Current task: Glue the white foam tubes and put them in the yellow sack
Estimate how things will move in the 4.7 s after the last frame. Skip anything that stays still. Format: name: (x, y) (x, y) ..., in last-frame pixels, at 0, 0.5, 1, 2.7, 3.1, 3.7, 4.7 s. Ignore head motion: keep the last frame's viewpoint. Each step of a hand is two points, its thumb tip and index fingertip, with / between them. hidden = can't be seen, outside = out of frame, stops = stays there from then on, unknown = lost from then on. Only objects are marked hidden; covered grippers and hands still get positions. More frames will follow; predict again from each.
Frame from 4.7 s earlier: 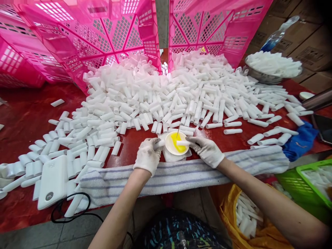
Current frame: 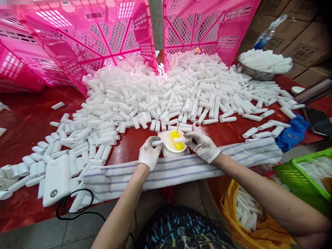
white foam tube: (182, 140) (182, 144) (189, 142) hidden hidden hidden hidden
short white foam tube: hidden hidden hidden hidden (122, 144) (148, 141) (154, 143)
white foam tube: (210, 122) (210, 122) (210, 122) (210, 122) (211, 131) (188, 137) (185, 142)
left hand: (162, 144)/(160, 139) (161, 144)/(159, 139) (166, 147)/(161, 142) (130, 141)/(124, 137) (131, 146)/(122, 135) (152, 142)/(149, 136) (156, 145)/(154, 140)
right hand: (185, 142)/(183, 137) (186, 146)/(181, 139) (189, 146)/(192, 149) unknown

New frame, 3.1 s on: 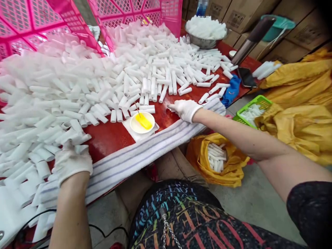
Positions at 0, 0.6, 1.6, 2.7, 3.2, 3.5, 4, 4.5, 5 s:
thin glue stick: (139, 112) (139, 112) (139, 112) (139, 112) (139, 112) (139, 112) (140, 116) (143, 120) (152, 118)
short white foam tube: (80, 148) (111, 136) (120, 135) (143, 135) (165, 138) hidden hidden hidden hidden
white foam tube: (172, 107) (149, 117) (149, 124) (153, 129) (168, 137) hidden hidden hidden hidden
left hand: (93, 147)/(76, 139) (116, 135)/(112, 129) (122, 136)/(119, 132) (147, 135)/(148, 133) (158, 133)/(163, 133) (146, 133)/(126, 119) (148, 134)/(134, 117) stops
right hand: (176, 112)/(169, 107) (151, 112)/(151, 114) (151, 125)/(149, 121) (152, 121)/(158, 126) (168, 125)/(170, 134) unknown

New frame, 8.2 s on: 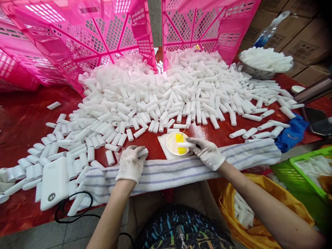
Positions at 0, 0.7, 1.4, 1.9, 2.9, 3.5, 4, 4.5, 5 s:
short white foam tube: (143, 152) (143, 149) (163, 148) (181, 156) (165, 152) (162, 152) (164, 151) (168, 149) (180, 152)
white foam tube: (186, 145) (195, 144) (198, 140) (195, 152) (187, 143) (187, 145) (188, 145) (200, 142) hidden
left hand: (146, 153)/(143, 147) (148, 148)/(145, 145) (171, 151)/(168, 145) (184, 160)/(183, 152) (162, 144)/(164, 157) (158, 143)/(161, 155) (161, 144)/(163, 153) (166, 141)/(169, 149) (178, 145)/(178, 153)
right hand: (189, 147)/(187, 140) (195, 146)/(196, 141) (201, 131)/(201, 135) (201, 140)/(201, 144) (192, 138)/(189, 140) (189, 148)/(188, 141) (188, 147)/(189, 139) (206, 142)/(207, 141) unknown

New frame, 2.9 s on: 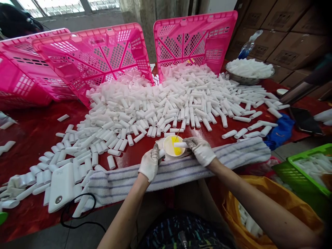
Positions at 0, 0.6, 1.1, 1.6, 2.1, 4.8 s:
short white foam tube: (161, 153) (159, 153) (161, 153) (164, 150) (175, 153) hidden
white foam tube: (182, 145) (182, 147) (183, 147) (193, 143) hidden hidden
left hand: (158, 145)/(161, 158) (155, 145)/(159, 156) (158, 145)/(161, 155) (162, 143)/(165, 151) (172, 146)/(174, 154) (156, 150)/(157, 146)
right hand: (185, 139)/(184, 142) (184, 149)/(183, 143) (183, 148)/(184, 141) (197, 142)/(199, 141) unknown

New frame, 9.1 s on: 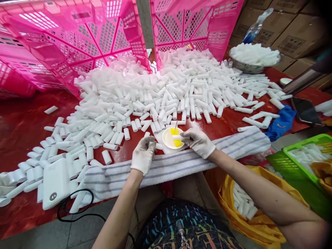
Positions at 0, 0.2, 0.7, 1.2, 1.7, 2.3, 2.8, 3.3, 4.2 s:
short white foam tube: (157, 146) (156, 148) (153, 145) (162, 142) (178, 154) (163, 151) (164, 149) (167, 149) (186, 159)
white foam tube: (179, 137) (180, 138) (182, 141) (196, 139) (188, 150) (180, 136) (184, 137) (186, 143) (192, 158)
left hand: (155, 142)/(153, 139) (159, 149)/(158, 145) (159, 145)/(156, 141) (168, 144)/(165, 140) (176, 149)/(176, 157) (159, 142)/(163, 157) (161, 142)/(163, 154) (164, 141)/(166, 150) (179, 146)/(182, 158)
right hand: (181, 138)/(181, 135) (184, 139)/(181, 134) (184, 143)/(183, 138) (195, 139)/(197, 137) (190, 147)/(192, 145) (183, 136)/(182, 133) (184, 141)/(183, 133) unknown

